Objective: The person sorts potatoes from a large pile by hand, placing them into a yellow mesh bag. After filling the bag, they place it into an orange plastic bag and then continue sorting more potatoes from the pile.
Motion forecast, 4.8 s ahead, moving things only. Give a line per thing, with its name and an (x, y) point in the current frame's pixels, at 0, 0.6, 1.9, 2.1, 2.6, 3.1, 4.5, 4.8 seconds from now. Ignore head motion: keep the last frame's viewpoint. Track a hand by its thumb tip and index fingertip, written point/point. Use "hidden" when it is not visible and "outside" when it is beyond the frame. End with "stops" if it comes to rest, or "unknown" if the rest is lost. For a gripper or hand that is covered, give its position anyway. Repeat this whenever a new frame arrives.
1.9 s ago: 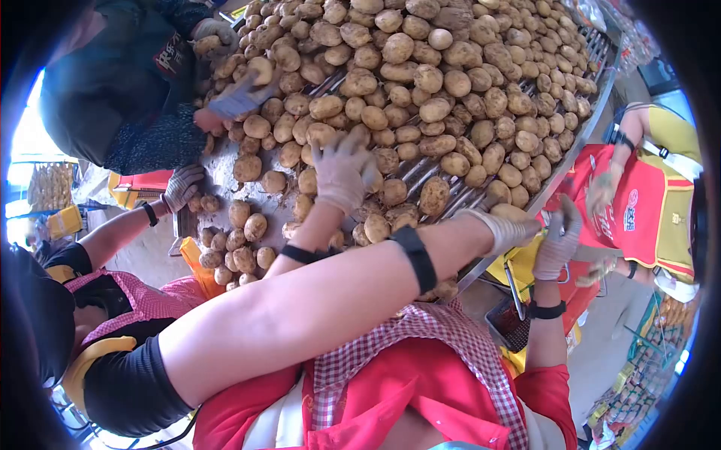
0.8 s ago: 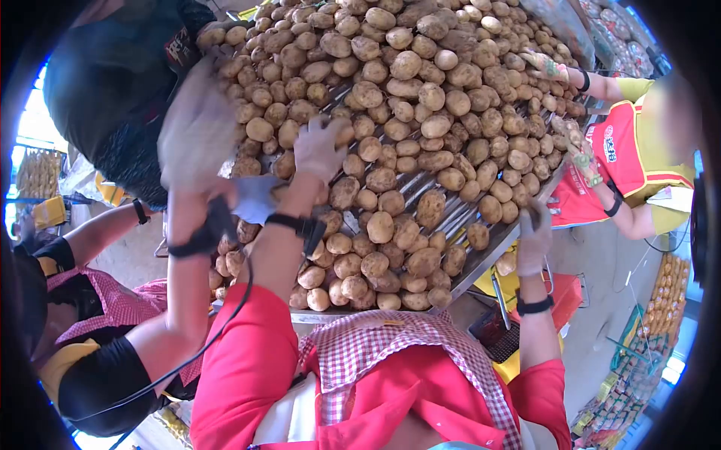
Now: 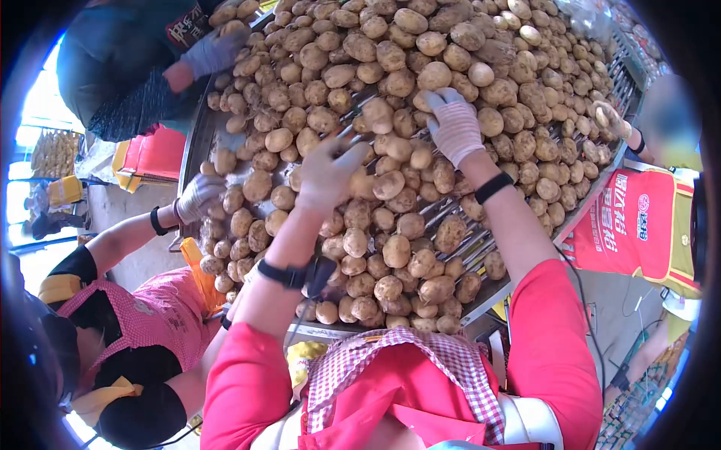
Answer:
handful of potatoes: hidden (344, 173) (361, 212) (353, 206) (397, 123) (376, 181) hidden hidden
handful of potatoes: hidden hidden hidden (414, 110) (412, 213) (487, 219) hidden hidden
left hand: (367, 152)/(359, 148) (347, 135)/(358, 131) (327, 178)/(382, 183) (315, 169)/(372, 176) (416, 106)/(395, 93) (348, 136)/(407, 154) (532, 304)/(529, 294) (481, 327)/(483, 322)
right hand: (428, 117)/(427, 98) (451, 179)/(451, 150) (422, 109)/(419, 95) (421, 127)/(421, 99) (413, 235)/(413, 190) (523, 203)/(475, 189) (526, 316)/(536, 303) (498, 312)/(510, 292)

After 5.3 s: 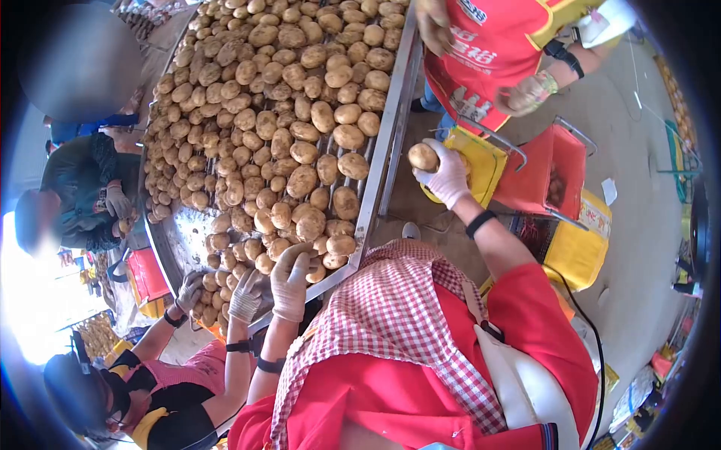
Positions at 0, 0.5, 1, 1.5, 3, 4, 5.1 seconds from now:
large oval potato: (424, 157) (419, 152) (494, 268) hidden hidden hidden hidden
three potatoes: hidden hidden hidden hidden hidden (225, 234) (240, 260)
left hand: (305, 256)/(312, 247) (305, 252)/(311, 243) (397, 225)/(403, 222) (385, 199)/(389, 188) (263, 247)/(259, 242) (231, 243)/(224, 225) (213, 272)/(236, 239)
right hand: (416, 173)/(423, 142) (402, 166)/(426, 121) (498, 263)/(502, 252) (548, 320)/(549, 319) (309, 212)/(290, 190) (274, 127)/(268, 106) (292, 184)/(278, 167)

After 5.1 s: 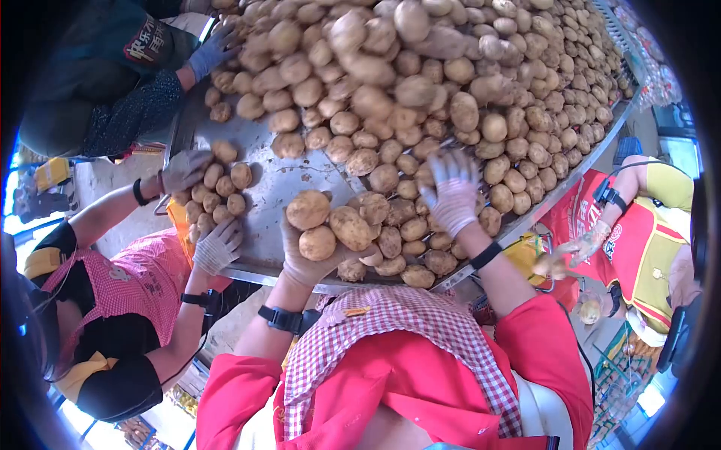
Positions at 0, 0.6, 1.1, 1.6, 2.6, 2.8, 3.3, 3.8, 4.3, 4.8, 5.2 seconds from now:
three potatoes: (327, 225) (305, 244) (294, 265) (321, 274) (492, 356) (504, 325) hidden hidden hidden hidden hidden
pair of potatoes: hidden (398, 196) (393, 197) (439, 252) (444, 421) (457, 374) hidden hidden hidden hidden hidden
left hand: (275, 209)/(335, 192) (250, 241)/(308, 213) (261, 260)/(309, 227) (350, 314)/(331, 240) (485, 373)/(492, 355) (521, 307)/(516, 322) (516, 284)/(517, 265) (437, 226)/(439, 206) (432, 177)/(449, 153) (513, 163)/(510, 148) (485, 161)/(491, 156)
right hand: (426, 183)/(431, 156) (423, 194)/(417, 167) (401, 199)/(405, 165) (472, 234)/(420, 233) (458, 429)/(456, 423) (462, 380)/(465, 370) (511, 325)/(506, 315) (510, 272)/(522, 260) (452, 221)/(468, 201) (514, 194)/(511, 182) (507, 194)/(503, 185)

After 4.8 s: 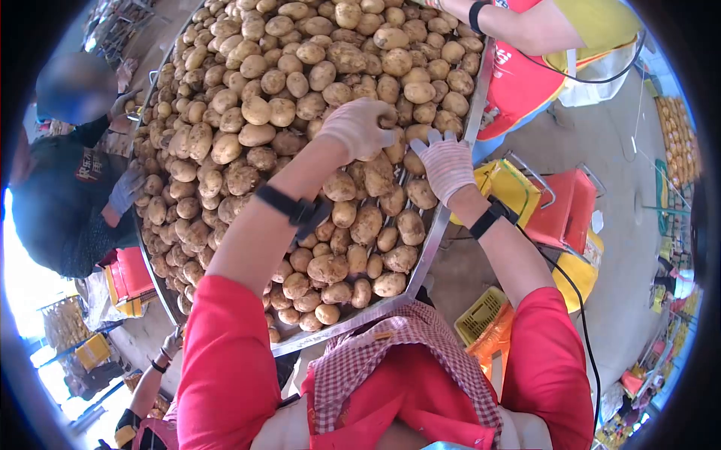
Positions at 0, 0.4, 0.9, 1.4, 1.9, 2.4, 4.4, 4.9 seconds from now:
pair of potatoes: hidden (431, 139) (481, 178) (518, 183) hidden hidden hidden hidden
handful of potatoes: hidden hidden hidden (421, 139) (395, 158) (362, 228) (521, 242) hidden
round potato: hidden hidden hidden hidden (451, 189) (415, 224) (567, 385) hidden
left hand: (395, 134)/(387, 121) (374, 151)/(381, 140) (394, 143)/(400, 138) (398, 169)/(401, 155) (420, 152)/(397, 139) (323, 211)/(367, 195) (534, 213)/(531, 229) (515, 192)/(499, 185)
right hand: (431, 156)/(422, 147) (424, 162)/(417, 155) (501, 161)/(468, 157) (504, 193)/(516, 165) (459, 192)/(442, 171) (415, 222)/(426, 201) (572, 389)/(571, 380) (559, 238)/(548, 236)

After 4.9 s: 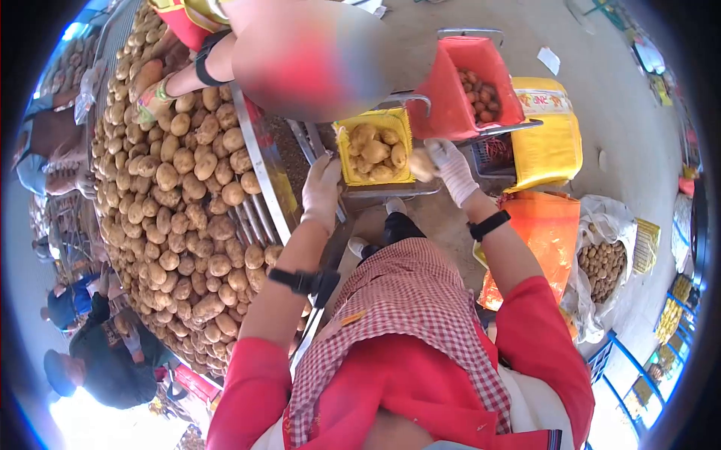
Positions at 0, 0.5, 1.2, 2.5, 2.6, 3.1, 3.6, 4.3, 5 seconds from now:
yellow mesh bag: (375, 148) (375, 159) (373, 142) (467, 206) (472, 225) (497, 337) (485, 368) (487, 369) (499, 363)
left hand: (335, 160)/(331, 159) (352, 159)/(337, 164) (346, 149)/(347, 151) (443, 185)/(445, 184) (453, 200)/(454, 200) (513, 320)/(513, 320) (505, 358)/(505, 357) (517, 335)/(514, 329) (445, 320)/(441, 309)
right hand: (440, 148)/(432, 153) (419, 197)/(429, 192) (414, 85)/(416, 86) (470, 254)/(466, 254) (465, 277)/(461, 277) (470, 369)/(467, 368) (453, 385)/(449, 383) (467, 388)/(461, 385) (520, 320)/(520, 316)

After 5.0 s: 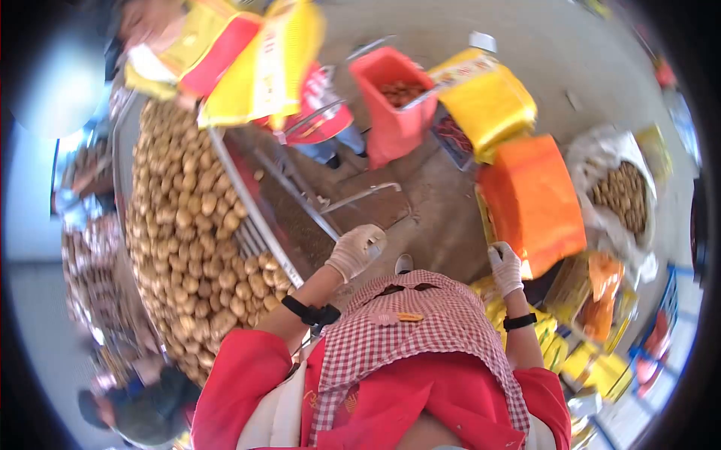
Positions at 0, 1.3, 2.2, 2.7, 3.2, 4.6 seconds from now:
smooth potato: hidden hidden (238, 303) (354, 284) (494, 248) hidden
left hand: (380, 243)/(379, 238) (284, 374)/(279, 385) (273, 394)/(273, 402) (266, 364)/(253, 364) (327, 303)/(303, 292) (313, 313)/(284, 299)
right hand: (489, 248)/(490, 246) (295, 256)/(295, 252) (231, 301)/(234, 298) (279, 329)/(278, 317) (485, 251)/(486, 243) (533, 251)/(540, 242)

